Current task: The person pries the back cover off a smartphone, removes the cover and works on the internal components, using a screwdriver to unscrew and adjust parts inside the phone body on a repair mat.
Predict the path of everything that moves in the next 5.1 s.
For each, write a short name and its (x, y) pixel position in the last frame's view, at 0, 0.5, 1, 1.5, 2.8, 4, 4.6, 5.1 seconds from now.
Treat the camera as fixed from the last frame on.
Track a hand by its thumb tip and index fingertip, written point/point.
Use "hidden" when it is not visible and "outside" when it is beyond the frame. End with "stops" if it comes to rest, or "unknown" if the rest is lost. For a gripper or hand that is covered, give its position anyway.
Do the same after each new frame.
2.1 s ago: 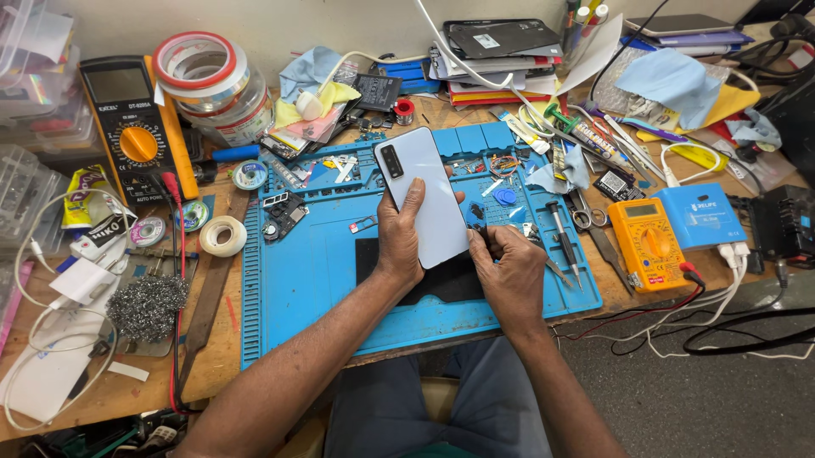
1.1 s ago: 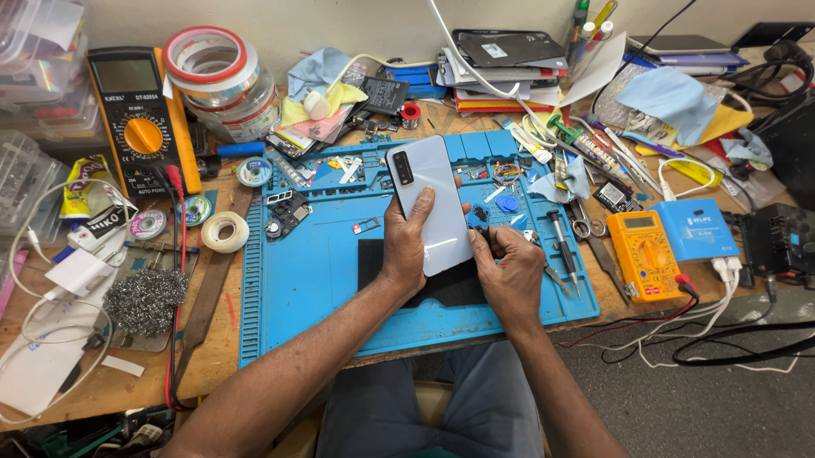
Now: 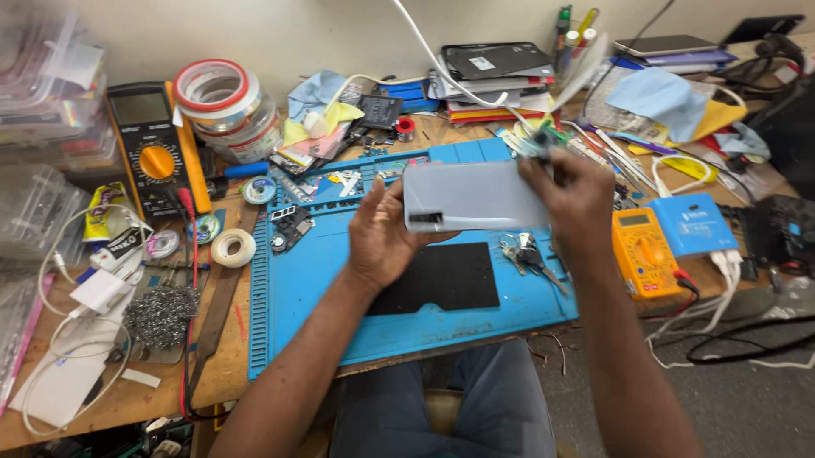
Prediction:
smartphone body: (476, 197) (424, 187) (431, 187) (433, 189) (441, 195) (455, 206) stops
light blue phone back cover: (476, 197) (424, 187) (431, 187) (433, 189) (441, 195) (455, 206) stops
dark blue pry pick: (535, 148) (503, 172) (478, 220) (479, 219) (485, 220) (498, 198) stops
left hand: (374, 180)/(429, 169) (429, 194)/(431, 181) (439, 192)/(436, 180) (445, 198)/(439, 185) (453, 206)/(446, 189) (467, 216)/(459, 195) (459, 209)/(448, 180) (466, 211)/(451, 185)
right hand: (522, 167)/(524, 172) (493, 194)/(491, 202) (470, 222)/(471, 230) (468, 220)/(472, 230) (473, 222)/(483, 238) (486, 200)/(490, 215) (491, 204)/(486, 213) (492, 206)/(495, 219)

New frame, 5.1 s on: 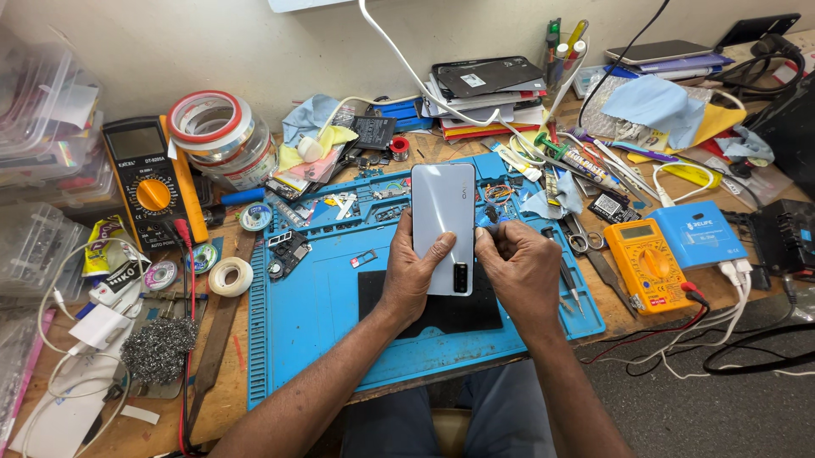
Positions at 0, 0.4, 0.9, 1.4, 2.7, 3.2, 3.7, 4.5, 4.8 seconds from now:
smartphone body: (443, 229) (438, 231) (437, 234) (443, 236) (436, 281) (440, 287) (445, 289) (450, 295) (450, 286)
light blue phone back cover: (443, 229) (438, 231) (437, 234) (443, 236) (436, 282) (440, 289) (446, 291) (451, 297) (450, 287)
dark blue pry pick: (489, 226) (481, 229) (481, 231) (489, 224) (487, 231) (495, 241) (494, 243) (450, 239) (445, 229)
left hand: (453, 238)/(437, 210) (451, 242)/(436, 222) (450, 243)/(433, 222) (456, 247)/(438, 222) (451, 266)/(422, 228) (457, 276)/(430, 239) (461, 277)/(434, 242) (468, 282)/(439, 242) (465, 272)/(436, 239)
right hand: (478, 232)/(483, 245) (468, 230)/(476, 248) (468, 231)/(476, 247) (476, 221)/(478, 237) (472, 245)/(475, 244) (482, 254)/(488, 256) (484, 253)/(494, 243) (454, 253)/(459, 241) (460, 247)/(463, 234)

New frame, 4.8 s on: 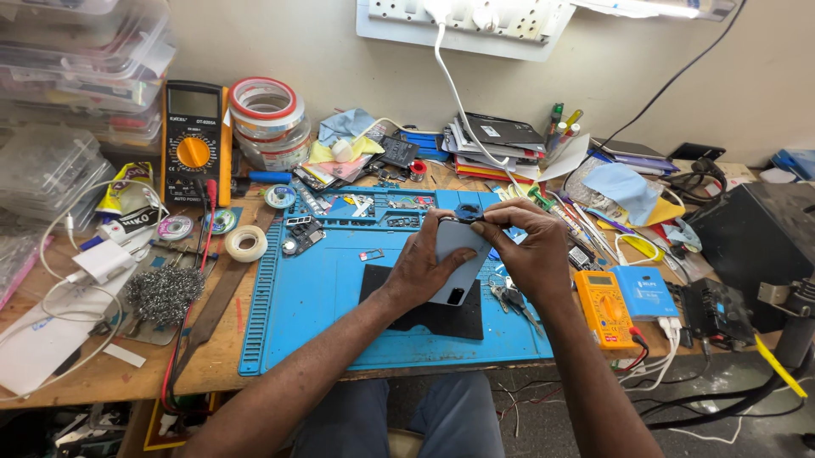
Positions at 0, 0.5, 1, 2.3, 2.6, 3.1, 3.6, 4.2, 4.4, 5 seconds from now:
smartphone body: (458, 261) (455, 269) (459, 275) (445, 283) (446, 284) (430, 284) (429, 284) (417, 274) (441, 283) (445, 290)
light blue phone back cover: (458, 262) (455, 270) (464, 277) (450, 285) (451, 285) (433, 285) (429, 286) (412, 272) (479, 291) (446, 291)
dark blue pry pick: (467, 212) (443, 228) (513, 251) (506, 273) (501, 273) (443, 265) (425, 266) (401, 267) (388, 271) (464, 271)
left hand: (473, 252)/(456, 221) (471, 261)/(457, 230) (456, 283)/(470, 258) (439, 288)/(430, 264) (441, 289)/(434, 267) (430, 293)/(425, 264) (426, 285)/(422, 268) (424, 281)/(420, 270) (419, 284)/(419, 266) (428, 296)/(428, 272)
right hand: (476, 229)/(481, 219) (457, 234)/(458, 224) (515, 267)/(520, 266) (505, 285)/(511, 281) (501, 283)/(507, 276) (449, 275)/(453, 265) (433, 272)/(437, 265) (408, 271)/(408, 262) (395, 278)/(396, 267) (465, 276)/(463, 263)

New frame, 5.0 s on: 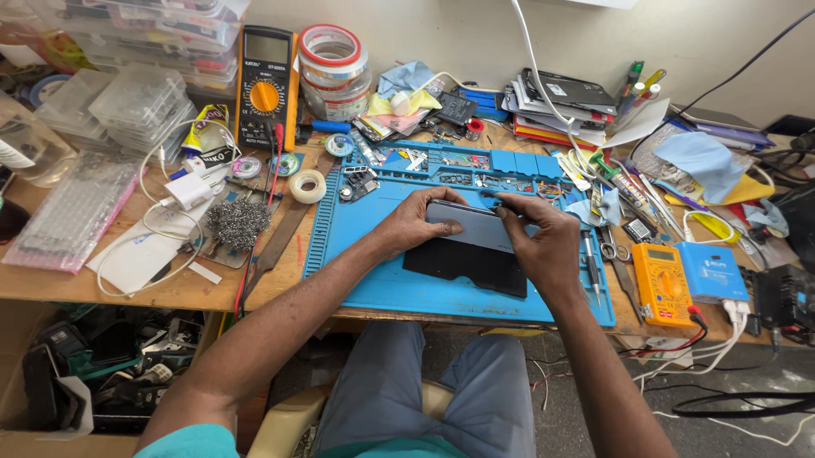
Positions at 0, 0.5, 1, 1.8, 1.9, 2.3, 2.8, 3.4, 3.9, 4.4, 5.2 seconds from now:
smartphone body: (481, 229) (474, 226) (457, 221) (496, 212) (497, 213) (510, 208) (507, 205) (512, 205) (506, 200) (510, 205) (502, 202)
light blue phone back cover: (481, 230) (474, 227) (450, 220) (495, 213) (497, 215) (510, 209) (507, 205) (512, 205) (506, 200) (510, 205) (502, 202)
dark blue pry pick: (502, 206) (479, 208) (499, 203) (530, 196) (534, 198) (545, 201) (541, 186) (546, 194) (540, 188) (537, 186) (549, 162)
left hand: (464, 233)/(466, 211) (462, 233)/(467, 211) (457, 236)/(461, 212) (519, 200)/(521, 179) (519, 201)/(521, 181) (529, 198)/(520, 158) (533, 203)/(509, 164) (535, 210)/(511, 172) (530, 206)/(508, 167) (537, 210)/(516, 174) (482, 147)/(528, 161)
right hand: (502, 211)/(501, 198) (478, 212)/(477, 205) (446, 208)/(445, 202) (525, 206)/(533, 204) (530, 208)/(536, 204) (542, 207)/(548, 203) (534, 196)/(540, 193) (538, 199)/(546, 191) (535, 194)/(544, 187) (547, 193)/(549, 182) (552, 174)/(551, 165)

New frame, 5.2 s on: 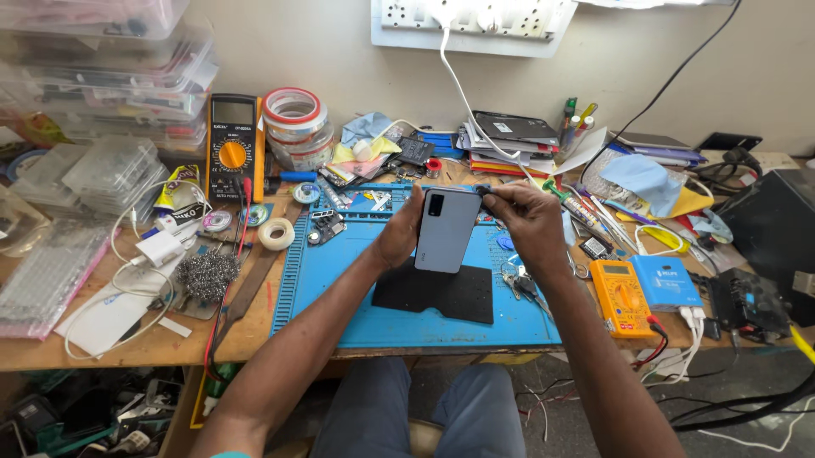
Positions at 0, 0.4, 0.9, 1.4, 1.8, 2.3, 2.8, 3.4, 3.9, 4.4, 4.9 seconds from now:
smartphone body: (446, 230) (446, 227) (442, 227) (441, 223) (444, 224) (444, 225) (443, 226) (420, 208) (429, 215) (437, 227) (438, 230)
light blue phone back cover: (446, 230) (446, 227) (442, 227) (441, 223) (444, 225) (444, 226) (443, 227) (420, 208) (428, 215) (439, 227) (439, 231)
left hand: (419, 182)/(466, 192) (423, 181)/(471, 201) (420, 182)/(468, 200) (419, 175)/(461, 184) (420, 176)/(461, 193) (420, 177)/(462, 191) (424, 185)/(467, 196) (384, 160)/(431, 167) (388, 167)/(433, 172) (399, 174)/(455, 184) (403, 179)/(458, 189)
right hand: (486, 201)/(485, 193) (483, 198)/(482, 191) (477, 190)/(475, 187) (460, 200)/(466, 190) (456, 200)/(460, 201) (457, 202)/(459, 197) (478, 191)/(479, 183) (455, 249)/(473, 216) (430, 254)/(455, 214) (444, 245)/(439, 241) (437, 247)/(435, 241)

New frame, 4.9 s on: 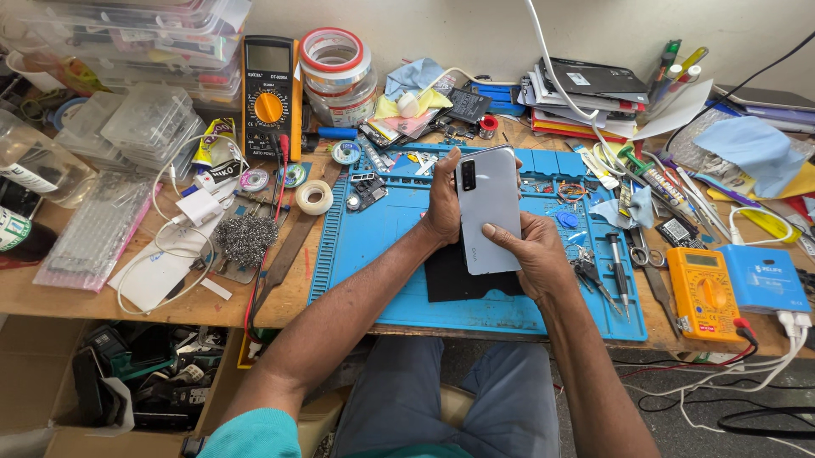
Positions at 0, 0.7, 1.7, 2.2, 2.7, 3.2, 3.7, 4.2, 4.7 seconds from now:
smartphone body: (489, 210) (497, 218) (499, 222) (503, 228) (511, 224) (409, 146) (399, 148) (435, 162) (463, 253)
light blue phone back cover: (490, 211) (502, 222) (511, 232) (520, 251) (533, 305) (602, 283) (511, 156) (501, 150) (501, 150)
left hand: (454, 150)/(517, 164) (468, 157)/(530, 172) (473, 162)/(520, 168) (483, 174)/(533, 182) (491, 236)/(535, 205) (342, 101)/(410, 81) (331, 103)/(396, 80) (372, 130)/(411, 95) (437, 283)/(439, 217)
right hand: (486, 230)/(484, 221) (501, 212)/(496, 202) (513, 196)/(502, 200) (522, 212)/(510, 214) (537, 261)/(521, 264) (612, 241)/(596, 252) (479, 158)/(478, 135) (456, 224)/(490, 161) (505, 293)/(509, 217)

